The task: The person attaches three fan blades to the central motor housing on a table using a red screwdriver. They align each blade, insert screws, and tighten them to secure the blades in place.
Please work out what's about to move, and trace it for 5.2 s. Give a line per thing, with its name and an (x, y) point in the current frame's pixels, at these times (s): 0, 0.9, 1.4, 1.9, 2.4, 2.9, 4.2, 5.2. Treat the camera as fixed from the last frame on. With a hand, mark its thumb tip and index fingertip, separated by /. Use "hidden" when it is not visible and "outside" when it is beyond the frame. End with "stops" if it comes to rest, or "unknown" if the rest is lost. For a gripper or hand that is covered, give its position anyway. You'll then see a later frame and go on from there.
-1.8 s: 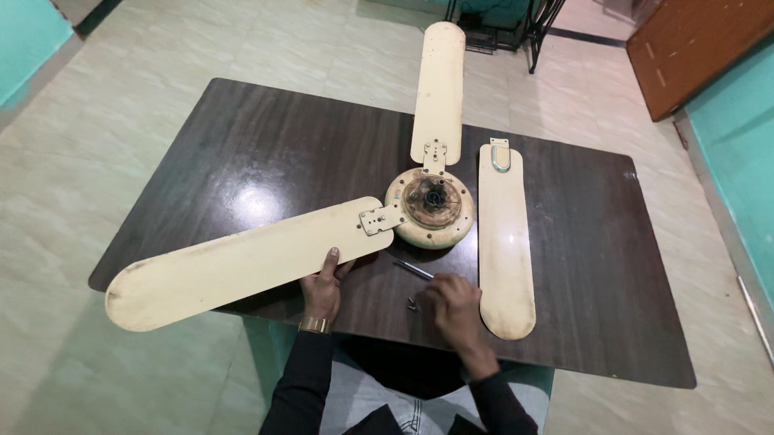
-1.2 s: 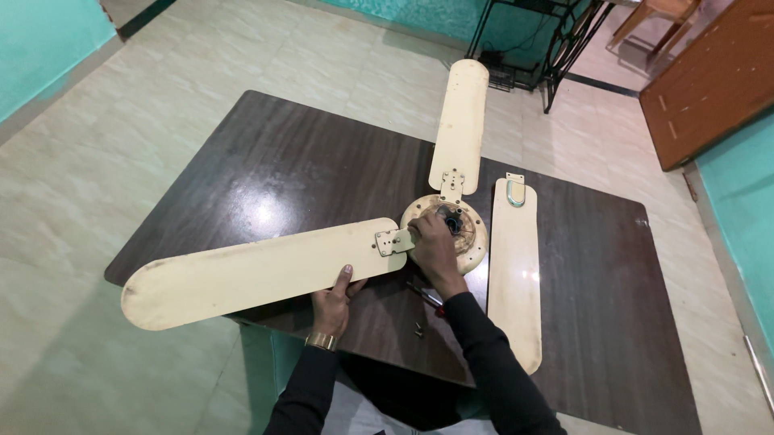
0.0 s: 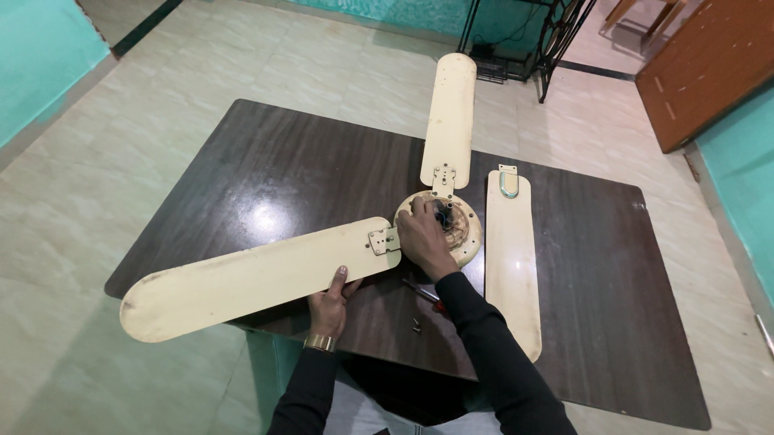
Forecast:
right hand: (398, 223)/(403, 221) (408, 227)/(403, 219) (404, 228)/(405, 224) (400, 228)/(410, 221) (400, 225)/(409, 221) (402, 227)/(412, 221) (404, 226)/(411, 222) (420, 262)/(424, 253)

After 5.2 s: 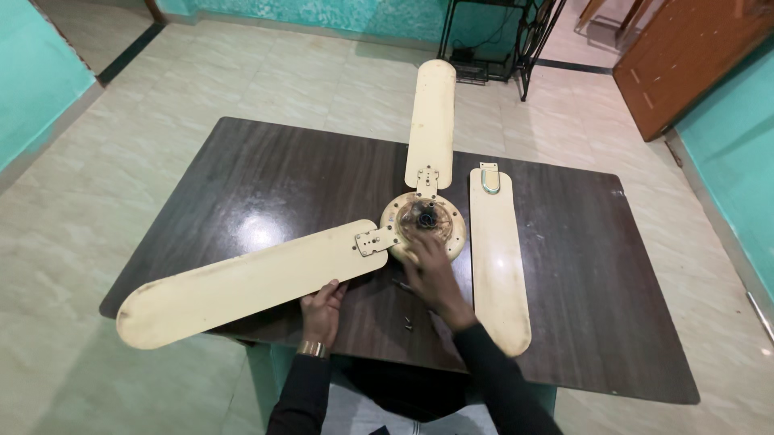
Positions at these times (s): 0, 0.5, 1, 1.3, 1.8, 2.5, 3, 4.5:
red-handled screwdriver: (437, 299) (441, 299) (430, 207) (407, 209) (405, 209) (400, 207) (401, 208) (401, 197)
left hand: (332, 283)/(330, 272) (351, 268)/(351, 260) (355, 268)/(361, 260) stops
right hand: (404, 259)/(407, 250) (448, 308)/(454, 290) (432, 205)/(457, 178) (409, 211)/(423, 188) (406, 210)/(416, 186) (392, 205)/(407, 183) (395, 209)/(412, 188) (400, 199)/(413, 173)

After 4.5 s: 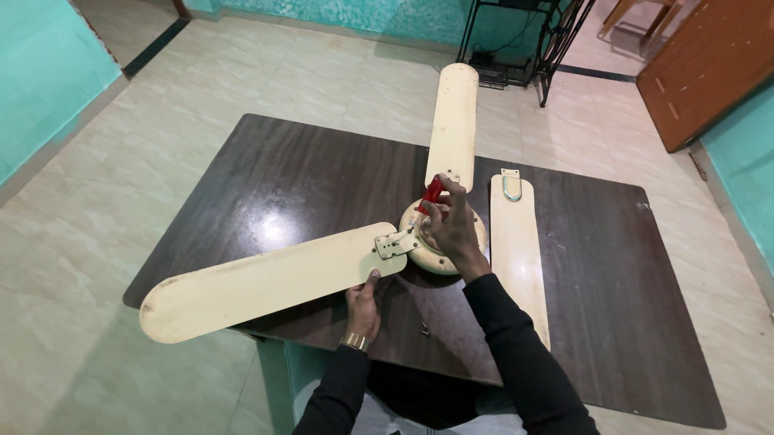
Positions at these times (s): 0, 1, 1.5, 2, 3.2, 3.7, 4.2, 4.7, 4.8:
red-handled screwdriver: (428, 202) (418, 200) (421, 200) (421, 201) (419, 203) (423, 198) (427, 198) (495, 259) (504, 288)
right hand: (426, 203)/(442, 178) (411, 194)/(429, 178) (413, 204)/(432, 180) (414, 199)/(430, 175) (413, 203)/(431, 182) (414, 197)/(434, 182) (416, 196)/(437, 183) (502, 261)/(543, 253) (514, 294)/(551, 289)

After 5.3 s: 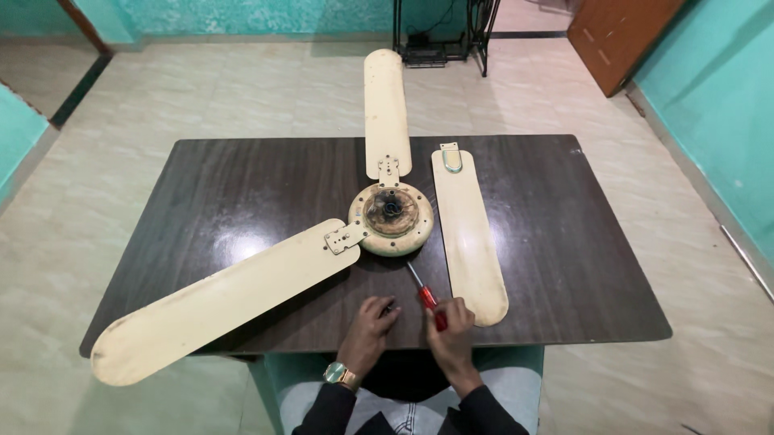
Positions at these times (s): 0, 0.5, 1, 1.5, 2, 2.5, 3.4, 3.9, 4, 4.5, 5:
cream fan blade: (467, 234) (469, 233) (484, 223) (441, 207) (392, 268) (402, 264) (384, 249) (387, 247) (388, 248) (408, 256) (425, 263)
left hand: (382, 325)/(399, 309) (379, 305)/(389, 294) (384, 301)/(388, 289) (370, 264)/(392, 242) (259, 305)/(284, 266) (282, 292)/(320, 250) (275, 271)/(305, 235) (276, 272)/(306, 236) (279, 274)/(307, 240) (286, 276)/(326, 239) (288, 279)/(325, 243)
right hand: (428, 312)/(437, 309) (447, 297)/(493, 277) (475, 282)/(534, 259) (467, 323)/(517, 281) (504, 284)/(539, 242) (512, 274)/(495, 252) (503, 264)/(486, 246) (506, 265)/(485, 247) (506, 265)/(487, 245) (517, 267)/(495, 246) (562, 278)/(542, 238)

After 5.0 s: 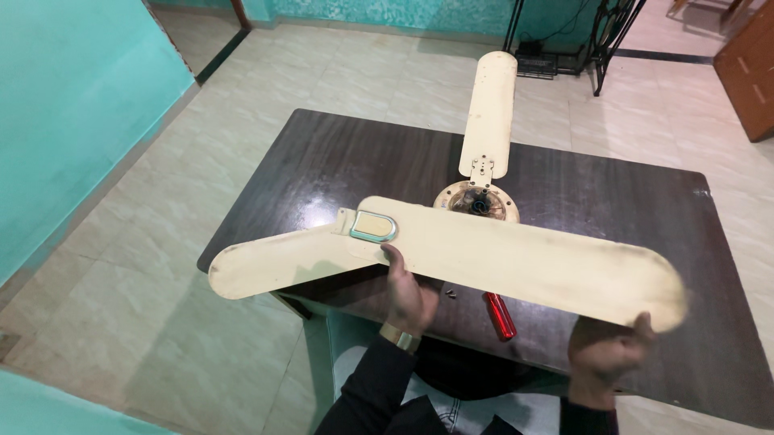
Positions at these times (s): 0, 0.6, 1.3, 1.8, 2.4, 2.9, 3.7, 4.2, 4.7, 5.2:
cream fan blade: (510, 262) (510, 271) (516, 240) (515, 248) (484, 240) (477, 239) (524, 249) (546, 273) (649, 341) (628, 340)
left hand: (381, 244)/(416, 223) (347, 259)/(395, 214) (394, 231)/(388, 216) (390, 241)/(383, 227) (382, 238)/(374, 221) (381, 238)/(376, 228) (392, 238)/(386, 226) (430, 249)/(427, 236) (554, 287)/(550, 271) (541, 287)/(537, 273)
right hand: (660, 315)/(644, 269) (691, 349)/(686, 307) (666, 281)/(675, 276) (676, 296)/(660, 267) (676, 297)/(655, 270) (676, 296)/(657, 272) (680, 304)/(670, 289) (679, 330)/(664, 305) (675, 375)/(657, 343) (649, 363)/(632, 339)

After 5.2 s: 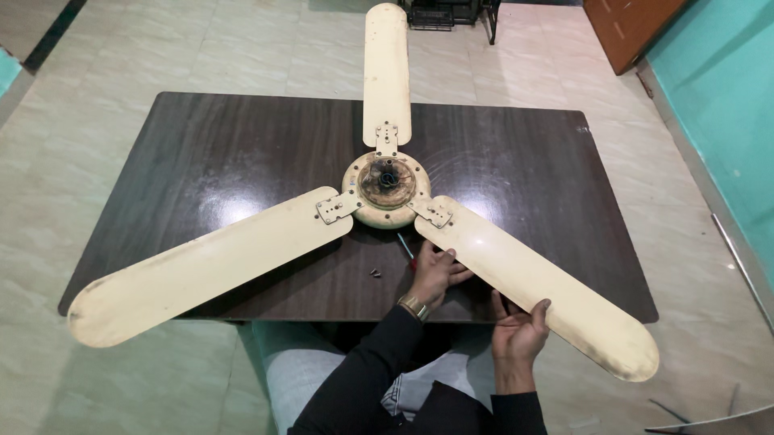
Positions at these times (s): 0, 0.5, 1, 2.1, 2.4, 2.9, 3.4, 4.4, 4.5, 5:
cream fan blade: (532, 283) (528, 275) (536, 275) (532, 276) (531, 273) (531, 268) (535, 265) stops
small metal screw: (374, 274) (374, 274) hidden hidden (361, 270) (362, 269) (363, 266) (414, 198) stops
left hand: (453, 248)/(449, 234) (453, 246)/(448, 231) (404, 264)/(405, 250) (370, 277)/(365, 272) (364, 273)/(361, 271) (359, 271)/(360, 265) (358, 271)/(360, 264) (410, 204)/(414, 198) (412, 205)/(414, 200) (416, 202)/(412, 200)
right hand: (550, 301)/(535, 280) (493, 267)/(486, 261) (488, 258)/(482, 257) (485, 260)/(482, 259) (485, 259)/(483, 258) (488, 258)/(489, 254) (489, 256)/(493, 253) (488, 253)/(487, 256) stops

